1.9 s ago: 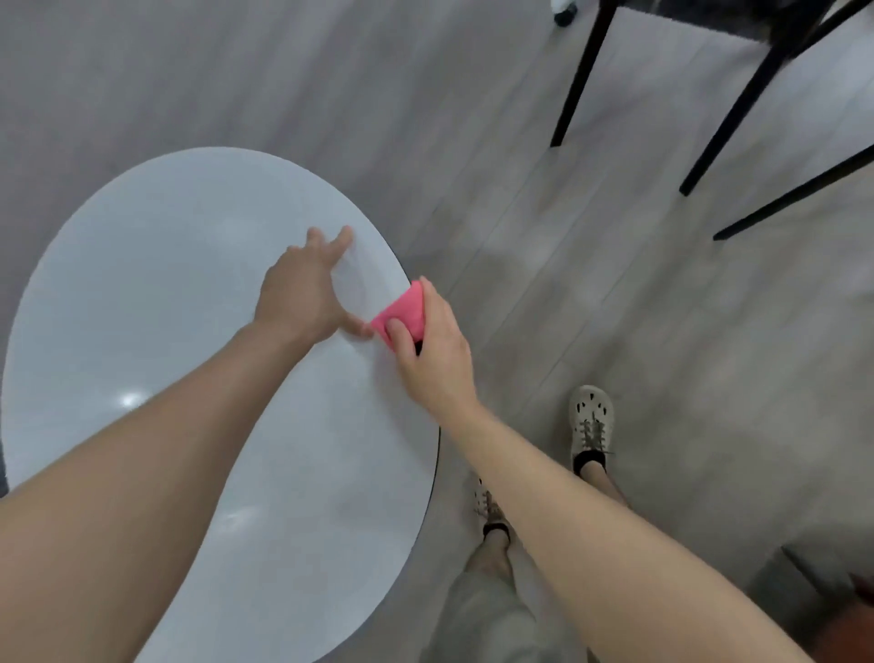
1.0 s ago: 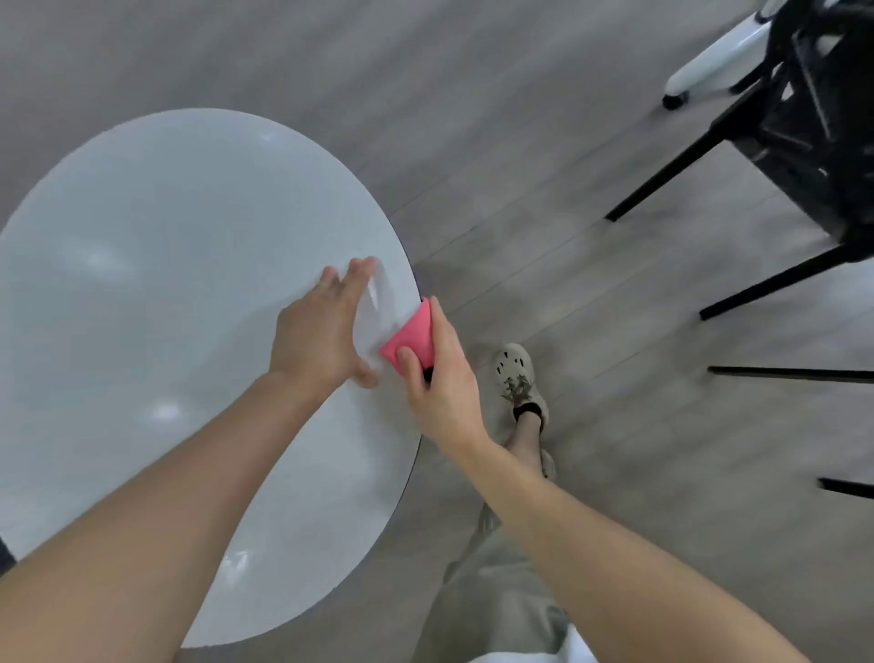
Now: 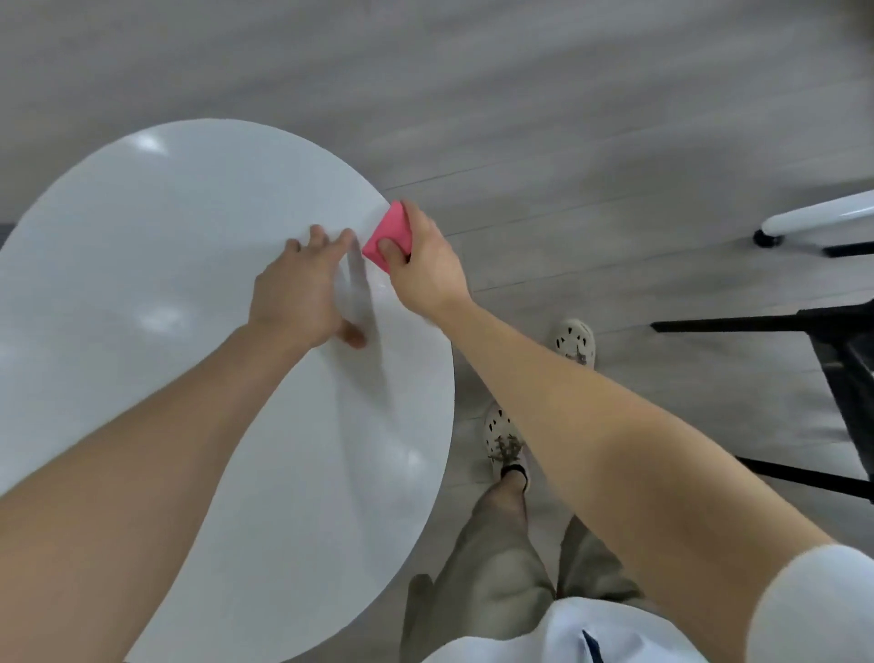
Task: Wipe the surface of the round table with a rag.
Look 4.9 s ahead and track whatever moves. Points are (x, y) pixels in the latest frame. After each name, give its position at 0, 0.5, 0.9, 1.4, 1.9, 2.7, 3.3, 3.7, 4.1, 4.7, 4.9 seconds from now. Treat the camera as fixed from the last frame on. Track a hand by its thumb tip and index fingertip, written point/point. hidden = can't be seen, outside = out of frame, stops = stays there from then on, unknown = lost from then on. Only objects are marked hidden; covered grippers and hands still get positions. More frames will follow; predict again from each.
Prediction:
pink rag with black trim: (391, 235) (359, 205) (408, 264) (378, 218) (283, 158) (241, 154) (190, 156) (138, 172) (64, 235) (40, 271) (49, 250)
left hand: (367, 357)/(353, 252) (361, 353)/(342, 231) (361, 353)/(326, 232) (285, 224)/(222, 175) (268, 207)/(177, 169) (260, 202)/(146, 178) (265, 206)/(153, 184) (273, 209)/(156, 188) (243, 206)/(146, 180) (76, 244)/(100, 247) (80, 265)/(45, 315)
right hand: (391, 241)/(405, 203) (353, 206)/(359, 179) (401, 270)/(406, 217) (373, 227)/(368, 177) (276, 168)/(269, 130) (232, 157)/(220, 143) (180, 155)/(169, 147) (127, 174)/(116, 172) (52, 232)/(58, 235) (32, 274)/(19, 275) (46, 248)/(33, 260)

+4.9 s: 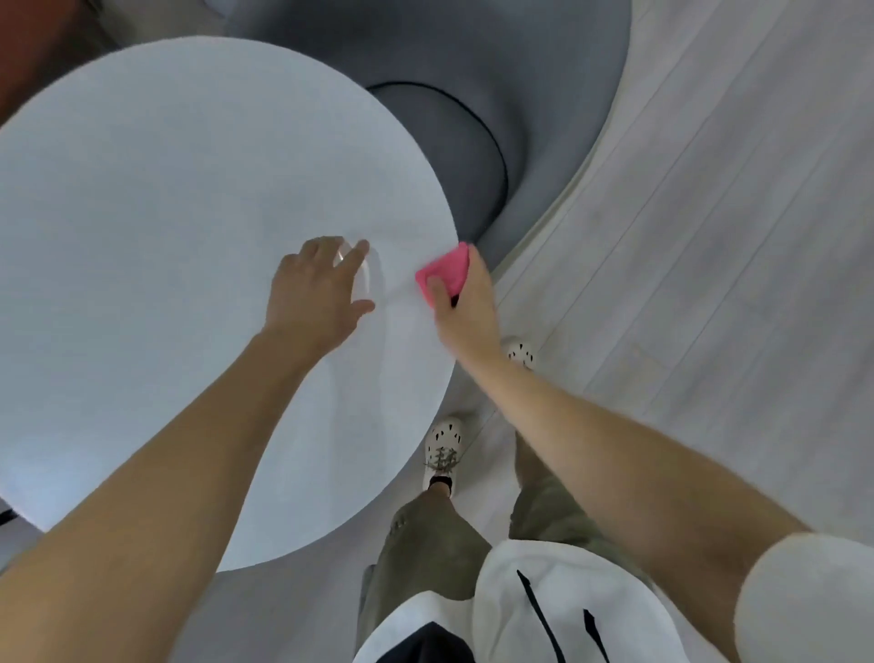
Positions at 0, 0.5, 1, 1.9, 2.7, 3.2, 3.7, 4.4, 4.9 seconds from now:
pink rag with black trim: (445, 273) (415, 185) (351, 112) (400, 150) (273, 80) (287, 77) (273, 106) (342, 368) (136, 510)
left hand: (369, 304)/(355, 243) (386, 257)/(338, 139) (389, 249)/(339, 134) (354, 184)/(264, 106) (349, 173)/(250, 88) (347, 180)/(252, 100) (343, 201)/(330, 190) (322, 491)/(316, 478) (251, 546)/(230, 545)
right hand: (433, 279)/(462, 249) (412, 193)/(423, 165) (345, 114)/(351, 93) (396, 153)/(387, 121) (270, 80)/(256, 48) (282, 79)/(260, 55) (294, 120)/(252, 109) (366, 370)/(323, 380) (156, 511)/(124, 527)

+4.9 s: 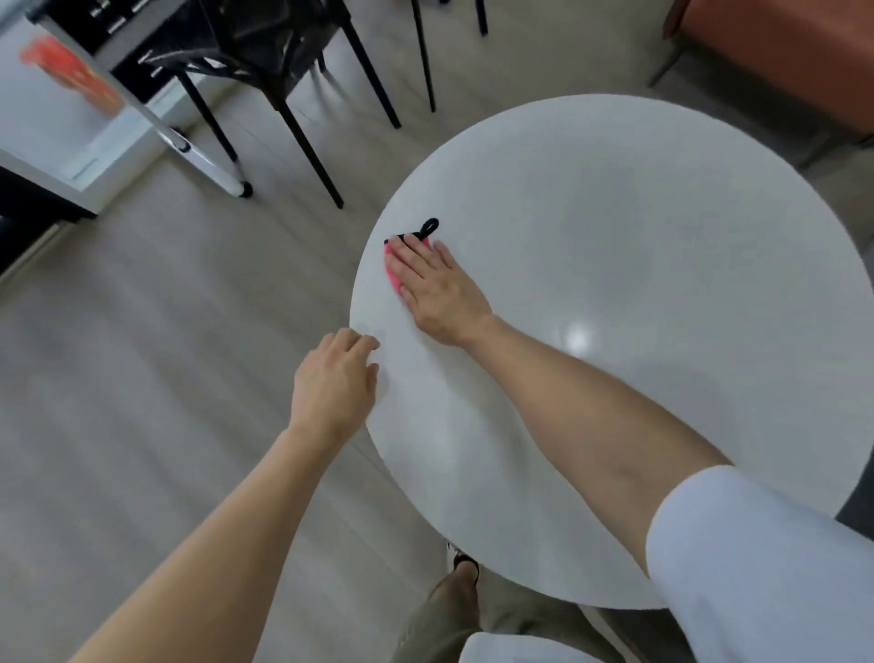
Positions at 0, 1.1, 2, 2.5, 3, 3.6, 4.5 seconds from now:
pink rag with black trim: (407, 264) (742, 479) (421, 460) outside outside outside hidden
left hand: (368, 365)/(370, 344) (501, 338)/(516, 328) (386, 484)/(415, 393) outside outside outside unknown
right hand: (405, 283)/(393, 251) (712, 486)/(759, 466) (456, 478)/(443, 455) outside outside outside unknown

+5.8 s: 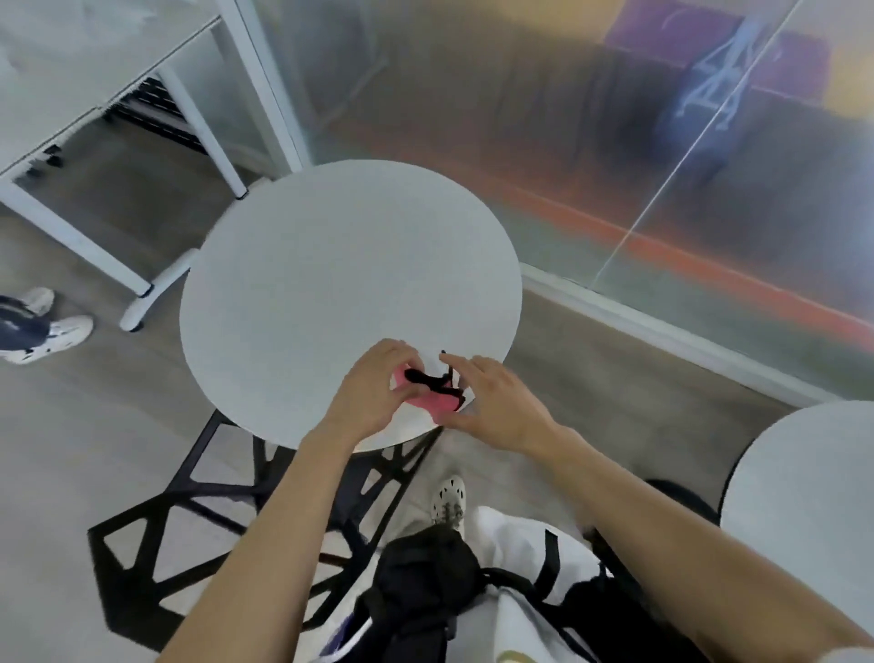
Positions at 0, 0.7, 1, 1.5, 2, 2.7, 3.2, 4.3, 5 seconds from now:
pink rag with black trim: (430, 391) (476, 279) (474, 270) (464, 283) (408, 211) (394, 235) (427, 274) (379, 364) (453, 340)
left hand: (425, 387)/(421, 379) (458, 304)/(442, 294) (467, 321)/(466, 329) (496, 324)/(464, 341) (511, 296)/(469, 324) (509, 291)/(459, 320) (509, 287)/(469, 333) (507, 285)/(486, 356) (500, 285)/(483, 357)
right hand: (435, 415)/(446, 360) (474, 256)/(461, 254) (481, 259)/(457, 252) (487, 295)/(452, 298) (420, 219)/(387, 218) (402, 246)/(370, 240) (449, 277)/(424, 297) (393, 360)/(373, 395) (474, 334)/(461, 370)

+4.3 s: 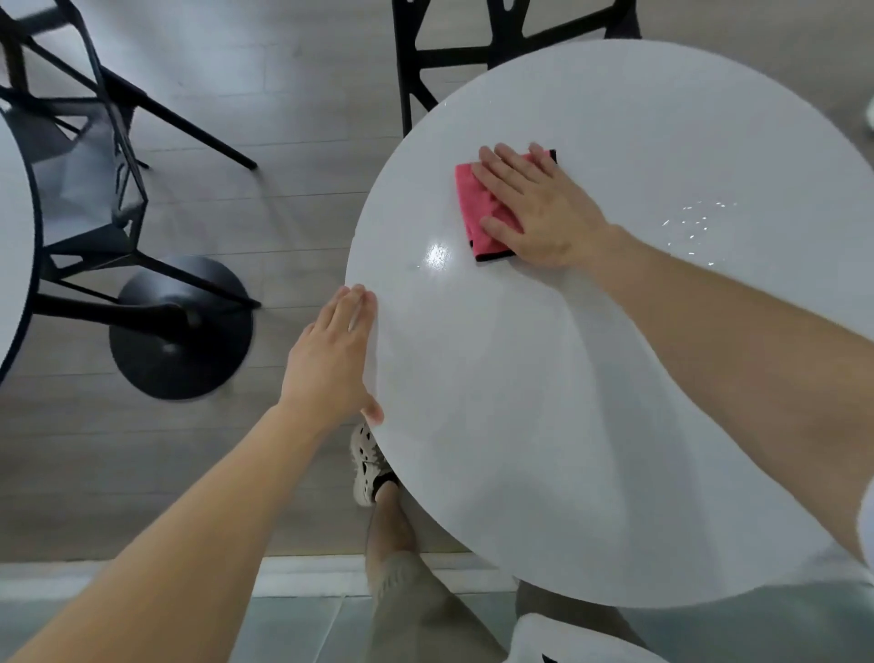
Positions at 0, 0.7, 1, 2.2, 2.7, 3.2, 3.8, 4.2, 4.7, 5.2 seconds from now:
pink rag with black trim: (500, 205) (424, 292) (527, 181) (602, 109) (595, 118) (543, 80) (594, 82) (805, 213) (582, 151) (798, 236)
left hand: (392, 428)/(365, 289) (398, 413)/(367, 283) (372, 326)/(344, 262) (398, 313)/(362, 212) (479, 268)/(466, 131) (510, 254)/(527, 121) (507, 253)/(529, 125) (502, 260)/(524, 134) (505, 312)/(484, 182) (499, 329)/(482, 195)
right hand: (485, 218)/(481, 161) (401, 319)/(390, 256) (482, 168)/(524, 117) (568, 78)/(604, 43) (563, 92)/(585, 56) (506, 63)/(528, 25) (564, 56)/(596, 24) (791, 171)/(834, 157) (549, 132)/(578, 96) (778, 193)/(823, 184)

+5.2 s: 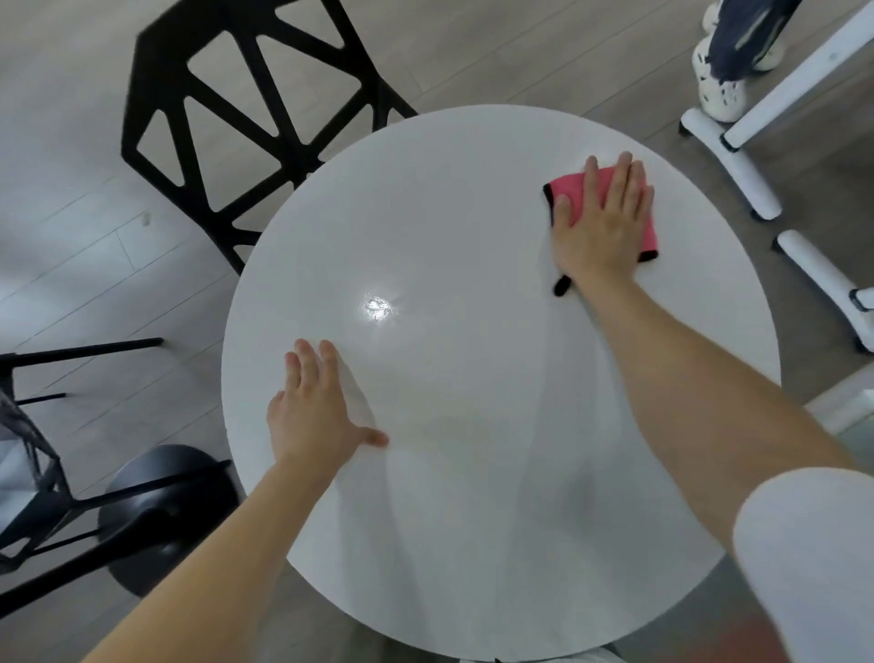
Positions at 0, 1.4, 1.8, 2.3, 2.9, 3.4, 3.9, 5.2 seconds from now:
pink rag with black trim: (601, 219) (579, 389) (384, 466) (412, 466) (697, 298) (679, 324) (571, 187) (434, 171)
left hand: (398, 439)/(318, 334) (337, 516)/(296, 430) (258, 491)/(250, 509) (290, 481)/(305, 447) (523, 355)/(466, 290) (553, 364)/(517, 233) (543, 361)/(518, 232) (388, 371)/(342, 254)
right hand: (562, 197)/(596, 164) (541, 356)/(594, 330) (343, 475)/(350, 424) (362, 471)/(398, 415) (653, 273)/(695, 241) (624, 335)/(636, 281) (527, 200)/(538, 151) (392, 170)/(431, 121)

